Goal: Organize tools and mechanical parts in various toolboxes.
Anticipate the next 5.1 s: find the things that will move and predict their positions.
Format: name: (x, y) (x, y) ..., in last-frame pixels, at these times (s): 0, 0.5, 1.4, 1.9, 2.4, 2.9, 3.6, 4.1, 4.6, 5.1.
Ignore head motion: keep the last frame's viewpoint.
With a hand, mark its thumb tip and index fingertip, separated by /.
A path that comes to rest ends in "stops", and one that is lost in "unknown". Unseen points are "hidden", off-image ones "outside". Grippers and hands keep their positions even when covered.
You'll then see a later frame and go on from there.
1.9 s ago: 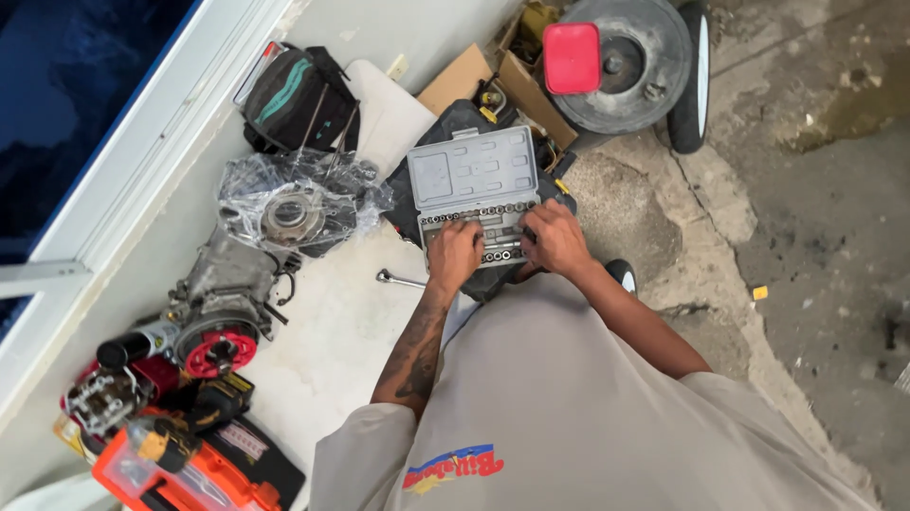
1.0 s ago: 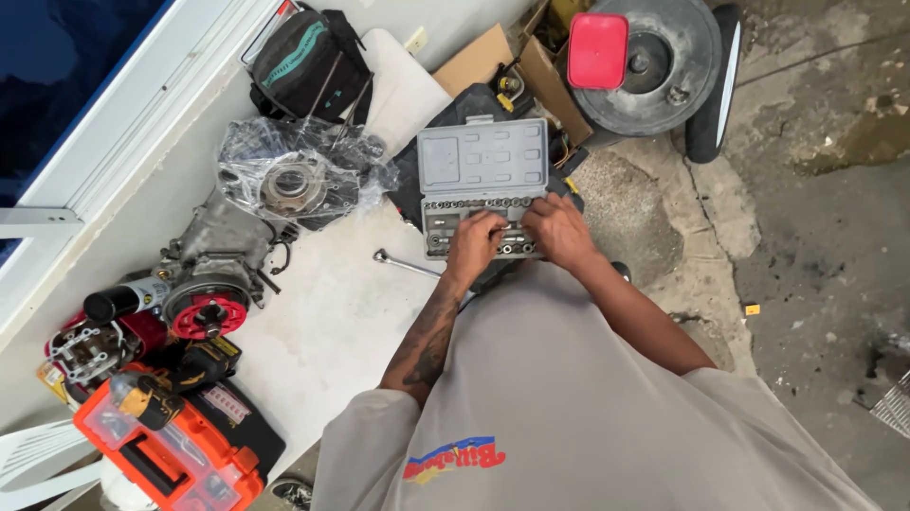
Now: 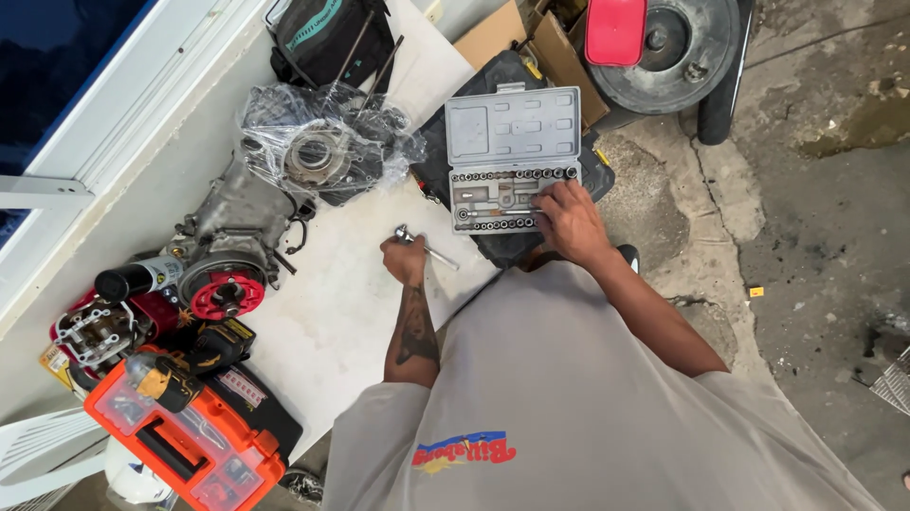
chrome ratchet wrench: (425, 248) (493, 208) (610, 185) (613, 180) (614, 173) (616, 166) (558, 197) (554, 201) stops
chrome socket extension bar: (500, 213) (500, 213) (500, 213) (500, 213) (500, 213) (500, 213) (500, 213) (511, 204) (514, 203) (522, 205)
left hand: (421, 232)/(397, 239) (491, 208)/(480, 182) (564, 207)/(553, 195) (564, 212)/(556, 197) (568, 218)/(572, 204) (550, 209)/(560, 196) (464, 222)/(460, 209) (467, 216)/(462, 208) (467, 207)/(468, 201) (479, 203)/(476, 207)
right hand: (539, 215)/(536, 203) (522, 226)/(518, 216) (616, 200)/(610, 214) (618, 193)/(607, 210) (617, 186)/(607, 202) (619, 181)/(611, 194) (564, 208)/(571, 203) (561, 212)/(569, 208) stops

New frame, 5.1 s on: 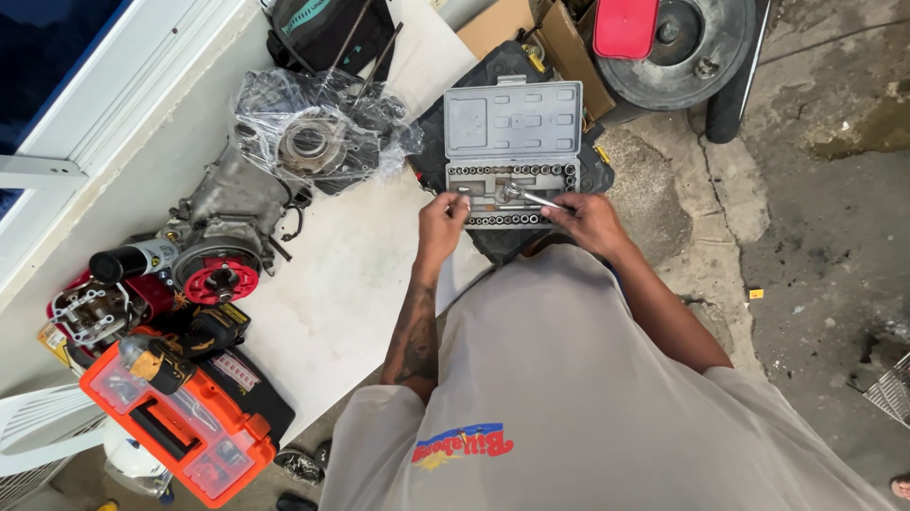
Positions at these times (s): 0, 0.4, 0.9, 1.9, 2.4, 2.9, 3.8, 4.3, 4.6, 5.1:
chrome ratchet wrench: (537, 200) (558, 180) (558, 184) (475, 212) (478, 213) (481, 213) (489, 213) stops
chrome socket extension bar: (502, 209) (521, 207) (523, 207) (418, 203) (418, 203) (500, 205) (515, 203) stops
left hand: (467, 200)/(464, 204) (500, 204)/(502, 198) (501, 205)/(499, 199) (441, 205)/(425, 216) (450, 211)/(430, 219) (507, 211)/(500, 204) (459, 207)/(475, 190) (459, 199)/(467, 178) (462, 195)/(466, 170) (453, 190)/(451, 172)
right hand: (545, 212)/(552, 210) (564, 196)/(567, 196) (566, 198)/(568, 201) (499, 223)/(501, 206) (519, 216)/(521, 209) (520, 203)/(515, 184) (541, 200)/(544, 189) (508, 212)/(507, 198) (524, 194)/(526, 182) (552, 166)/(559, 152)

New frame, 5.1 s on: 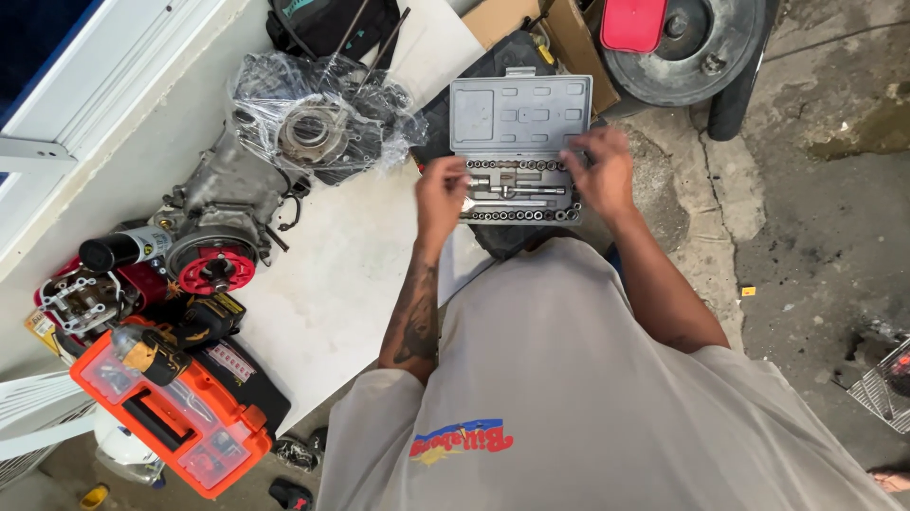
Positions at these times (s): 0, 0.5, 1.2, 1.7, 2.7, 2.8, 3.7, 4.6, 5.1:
gray socket set case: (519, 152) (537, 144) (520, 178) (519, 176) (507, 182) (501, 187) (474, 183) (276, 294) (253, 281)
left hand: (464, 181)/(462, 162) (421, 222)/(422, 221) (470, 188)/(454, 179) (476, 197)/(450, 179) (468, 194)/(453, 190) (462, 202)/(448, 196) (442, 210)/(432, 210) (260, 314)/(267, 308) (261, 298)/(237, 304)
right hand: (565, 156)/(573, 142) (595, 112)/(612, 95) (571, 187)/(598, 163) (535, 214)/(531, 156) (512, 225)/(516, 161) (510, 229)/(520, 157) (523, 158)/(534, 123) (343, 290)/(361, 255) (366, 287)/(388, 259)

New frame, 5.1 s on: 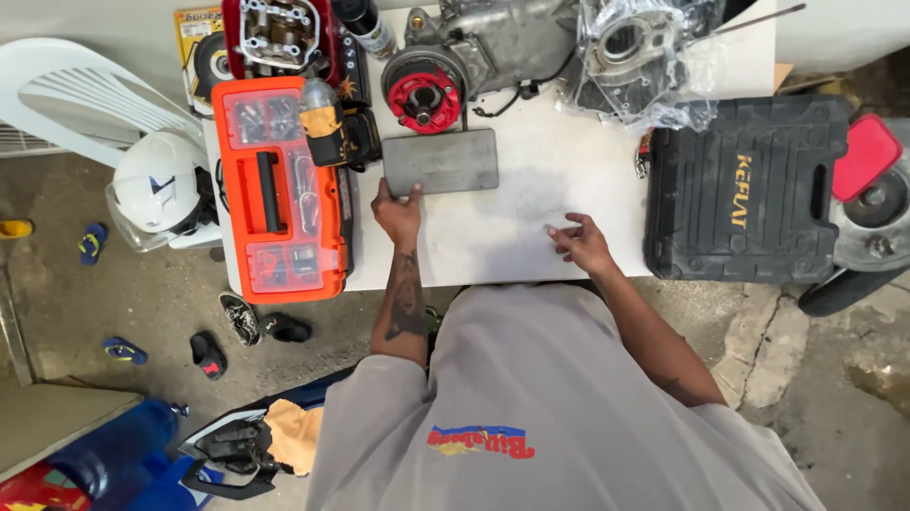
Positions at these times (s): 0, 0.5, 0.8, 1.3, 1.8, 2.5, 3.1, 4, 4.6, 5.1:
gray socket set case: (441, 162) (453, 164) (460, 184) (463, 186) (441, 245) (188, 242) (202, 176) (394, 177) stops
black KEFLAT tool case: (746, 189) (746, 189) (746, 189) (746, 189) (746, 189) (746, 189) (746, 189) (757, 210) (768, 195) (736, 205)
left hand: (416, 184)/(385, 177) (445, 198)/(405, 197) (316, 214)/(286, 200) (418, 232)/(405, 221) (433, 261)/(417, 249) (250, 254)/(247, 254) (251, 206)/(245, 237) (688, 247)/(655, 217) (639, 246)/(627, 235) (521, 227)/(527, 217)
right hand: (549, 230)/(568, 216) (501, 183)/(526, 156) (495, 191)/(529, 159) (496, 195)/(531, 158) (500, 238)/(520, 194) (429, 260)/(423, 242) (533, 223)/(535, 217) (820, 226)/(844, 221) (792, 242)/(822, 217) (604, 312)/(611, 234)

